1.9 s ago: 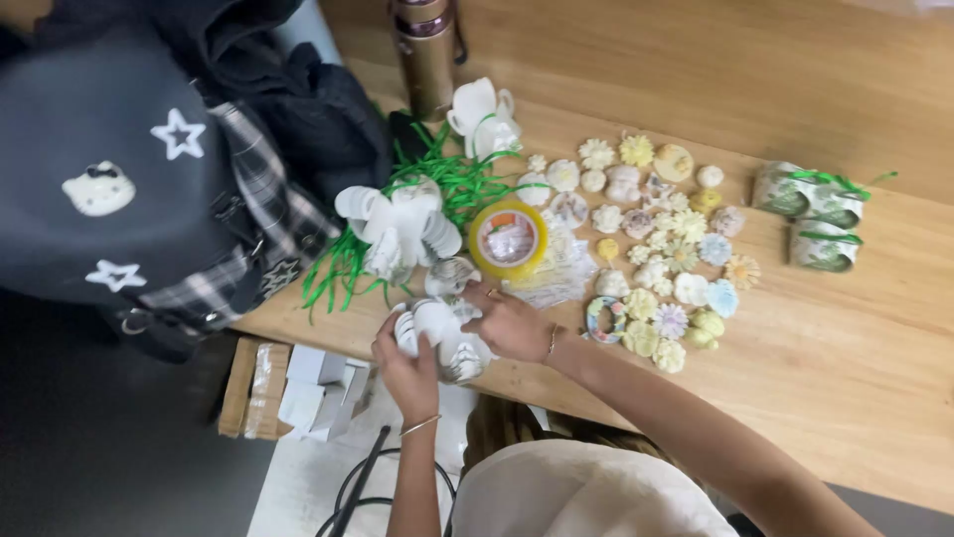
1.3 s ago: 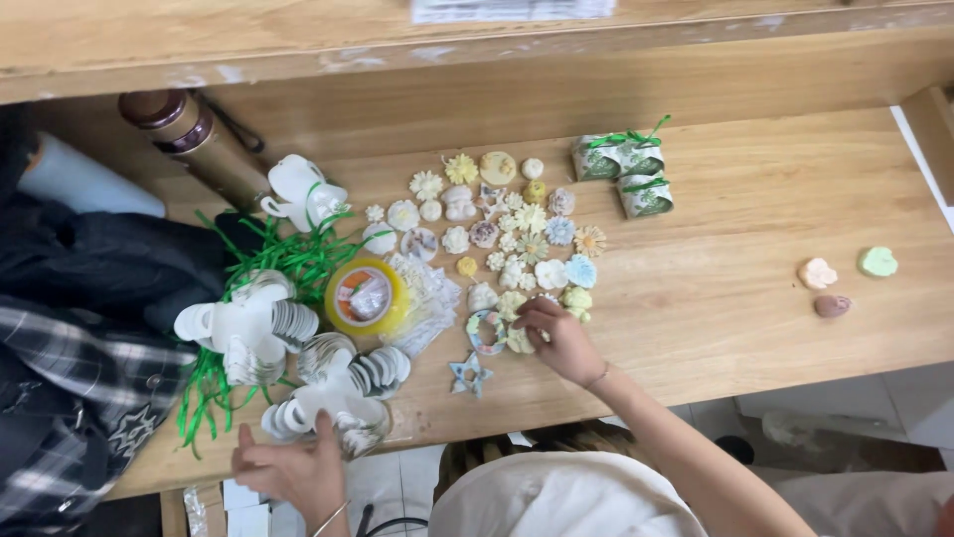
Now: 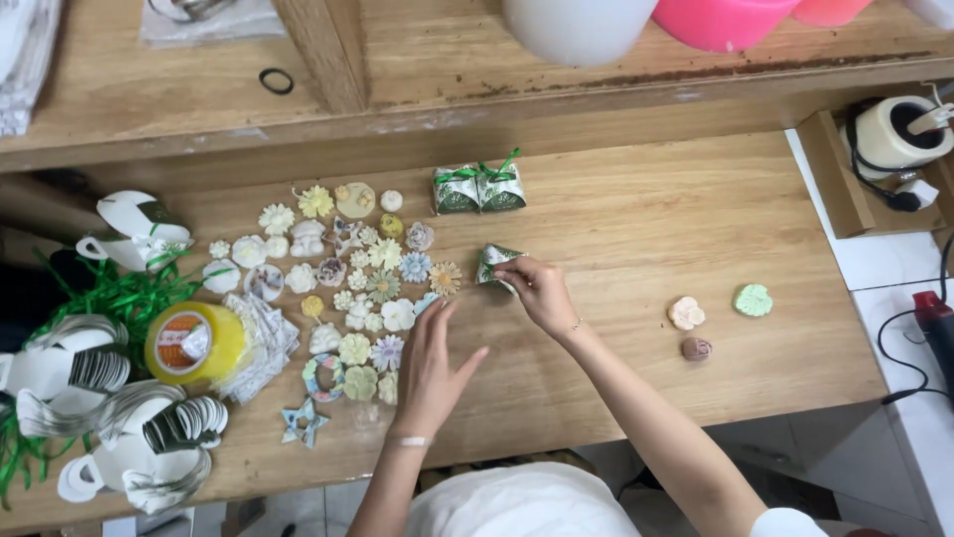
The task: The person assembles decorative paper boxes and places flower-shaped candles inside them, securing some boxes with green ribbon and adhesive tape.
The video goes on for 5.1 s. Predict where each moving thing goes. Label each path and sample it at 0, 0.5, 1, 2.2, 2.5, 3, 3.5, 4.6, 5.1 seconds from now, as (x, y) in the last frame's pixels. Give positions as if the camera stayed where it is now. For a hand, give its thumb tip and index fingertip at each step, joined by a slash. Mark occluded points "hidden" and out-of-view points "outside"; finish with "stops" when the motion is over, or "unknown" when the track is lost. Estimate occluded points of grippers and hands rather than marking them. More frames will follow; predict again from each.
green and white paper gift box: (498, 267) (504, 339) (508, 334) (509, 333) (510, 341) (510, 348) (518, 330) (516, 342) (518, 342)
green ribbon: (493, 264) (501, 317) (491, 318) (497, 320) (505, 314) (508, 327) (521, 335) stops
left hand: (486, 350)/(450, 301) (510, 338)/(496, 317) (496, 326)/(498, 319) (502, 332)/(491, 318) (505, 331)/(501, 322) (498, 315)/(509, 324) (504, 324)/(490, 319) (508, 337)/(498, 334) (510, 339)/(500, 335)
right hand: (501, 275)/(498, 268) (545, 285)/(539, 272) (512, 325)/(513, 317) (525, 334)/(531, 323) (517, 333)/(518, 324) (519, 327)/(522, 325) (544, 338)/(533, 347) (519, 333)/(525, 326) (527, 336)/(528, 327)

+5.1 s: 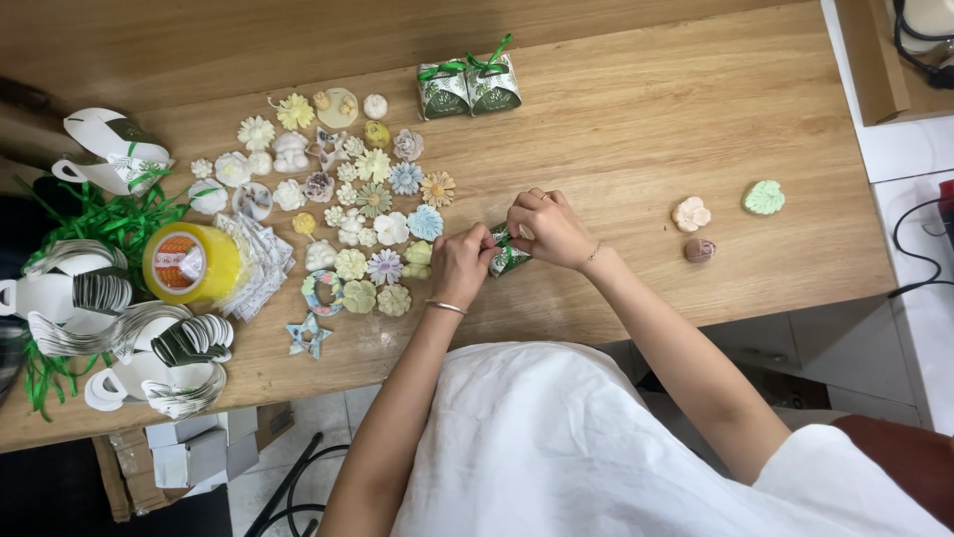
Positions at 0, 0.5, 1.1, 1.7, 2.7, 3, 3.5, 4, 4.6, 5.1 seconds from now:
green ribbon: (504, 246) (508, 245) (507, 244) (506, 248) (511, 242) (511, 237) (550, 250) (382, 340) (206, 347) outside
left hand: (499, 249)/(488, 245) (500, 249)/(489, 247) (499, 251)/(488, 246) (495, 251)/(489, 247) (498, 247)/(496, 234) (497, 246)/(495, 233) (507, 249)/(504, 230) (379, 322)/(372, 314) (95, 371)/(100, 371) outside
right hand: (516, 245)/(518, 236) (541, 213)/(541, 213) (522, 239)/(522, 236) (531, 299)/(502, 278) (519, 245)/(520, 223) (519, 223)/(523, 226) (553, 211)/(561, 211) (404, 300)/(409, 302) (233, 339)/(228, 334) (17, 222)/(3, 199)

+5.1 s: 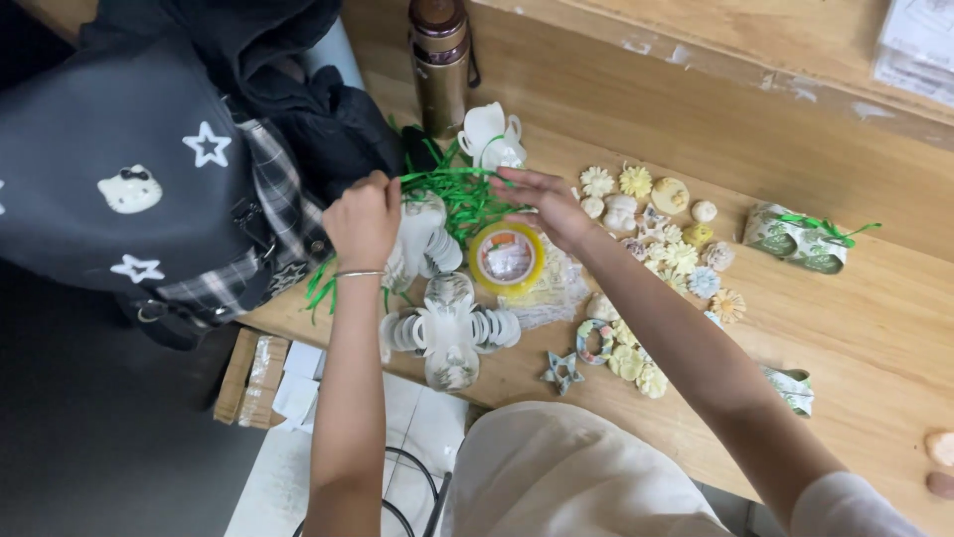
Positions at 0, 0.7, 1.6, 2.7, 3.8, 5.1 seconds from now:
green and white paper gift box: (790, 391) (790, 391) (794, 396) (789, 403) (792, 410) (773, 414)
left hand: (399, 181)/(385, 197) (530, 280)/(527, 259) (846, 424)/(852, 411) (843, 435)/(855, 392) (821, 429)/(848, 397) (800, 429)/(787, 378)
right hand: (512, 194)/(500, 170) (708, 322)/(703, 309) (815, 414)/(835, 412) (834, 409)/(838, 415) (835, 421)/(862, 410) (884, 422)/(892, 421)

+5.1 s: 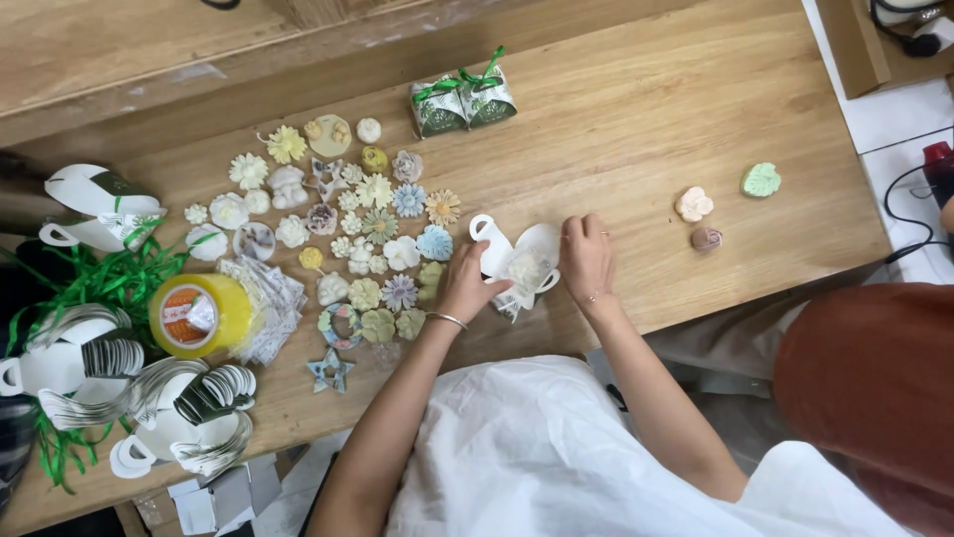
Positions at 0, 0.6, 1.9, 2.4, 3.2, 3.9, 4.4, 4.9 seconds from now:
green and white paper gift box: (517, 268) (513, 275) (516, 249) stops
printed clear plastic bag: (523, 274) (517, 280) (352, 326) (278, 367) (272, 465) (268, 467) (256, 469) (266, 456)
white flower candle: hidden hidden (346, 336) (325, 339) (292, 310) (223, 350) (226, 349) (245, 315)
left hand: (510, 284)/(487, 244) (508, 316)/(488, 243) (299, 305)/(303, 303) (203, 362)/(215, 377) (220, 423)/(232, 442) (228, 421)/(235, 439) (216, 425)/(223, 447) (227, 411)/(230, 433)
right hand: (562, 235)/(565, 231) (525, 269)/(539, 261) (415, 287)/(398, 297) (348, 342)/(345, 331) (301, 307)/(272, 277) (254, 348)/(222, 304) (240, 376)/(225, 312) (269, 332)/(242, 285)

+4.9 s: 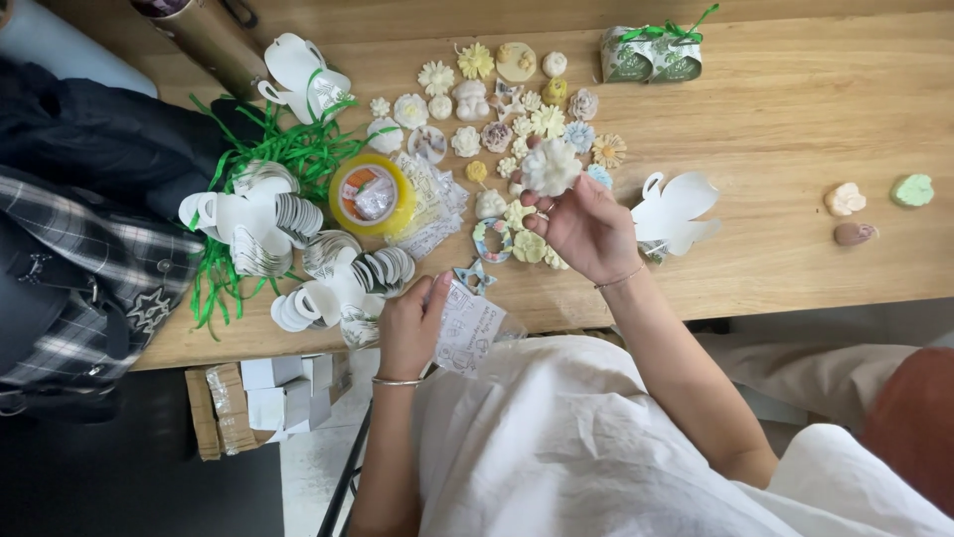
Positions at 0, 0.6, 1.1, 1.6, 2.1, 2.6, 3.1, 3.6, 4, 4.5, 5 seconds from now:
printed clear plastic bag: (471, 330) (503, 314) (474, 304) (448, 295) (453, 236) (471, 273) (437, 309) (463, 242) (455, 184) (413, 174) (436, 205)
white flower candle: (550, 167) (570, 172) (552, 222) (510, 269) stops
yellow tape roll: (371, 195) (371, 195) (371, 195) (371, 195) (371, 195) (371, 195) (371, 195) (371, 195) (372, 172) (339, 161) (387, 178)
left hand: (447, 277)/(434, 303) (482, 262)/(467, 287) (445, 263)/(434, 284) (414, 276)/(404, 288) (417, 254)/(421, 238) (449, 244)/(391, 214) (415, 294)/(395, 277) (399, 215)/(382, 218) (392, 203)/(390, 192) (359, 182)/(347, 181) (409, 206)/(407, 202)
right hand: (578, 184)/(536, 144) (594, 190)/(577, 138) (573, 234)/(566, 207) (517, 280)/(524, 261) (513, 246)/(516, 216) (487, 235)/(485, 235) (464, 266)/(457, 251) (487, 198)/(494, 201) (471, 140)/(482, 140) (434, 135)/(446, 131) (427, 154)/(442, 151)

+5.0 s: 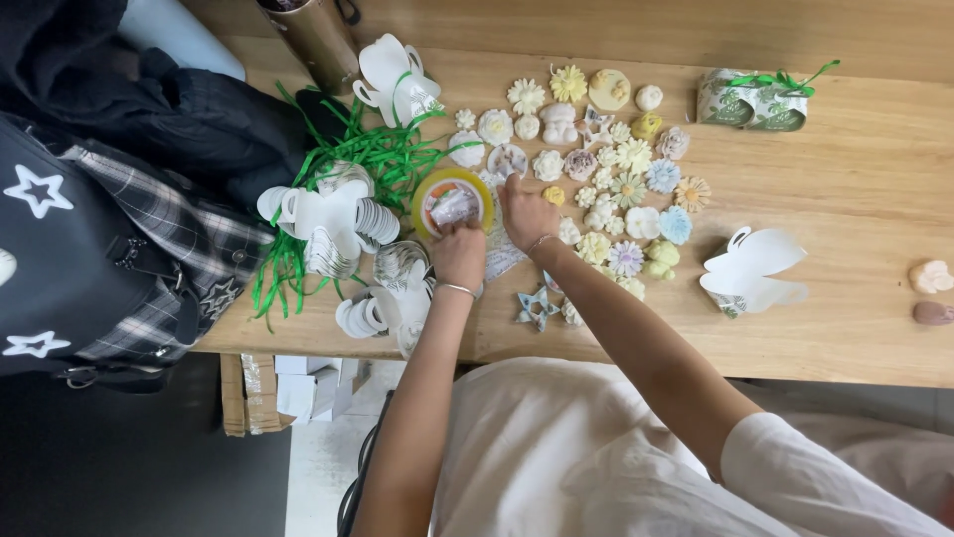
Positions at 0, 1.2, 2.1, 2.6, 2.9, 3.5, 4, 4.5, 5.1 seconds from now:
green and white paper gift box: (753, 273) (722, 253) (366, 345) (375, 316) (372, 315) hidden hidden hidden hidden
green and white paper gift box: (726, 98) (726, 98) (726, 98) (726, 98) (726, 98) (726, 98) (726, 98) (703, 105) (764, 194)
yellow tape roll: (453, 206) (426, 213) stops
stack of flat paper box blanks: (394, 303) (390, 301) (370, 304) (379, 295) (378, 294) (392, 307) (397, 317) stops
left hand: (473, 237)/(470, 232) (398, 324)/(365, 305) (382, 342)/(332, 323) (395, 351)/(312, 323) (385, 343)/(317, 320) (363, 321)/(331, 312) (579, 292)/(585, 283) (635, 346)/(645, 341) (758, 296)/(739, 247)
right hand: (499, 188)/(513, 185) (760, 288)/(762, 269) (378, 328)/(363, 318) (416, 290)/(409, 278) (422, 293)/(412, 280) (551, 301)/(544, 284) (771, 189)/(770, 182) (749, 85)/(743, 68) (827, 199)/(828, 189)

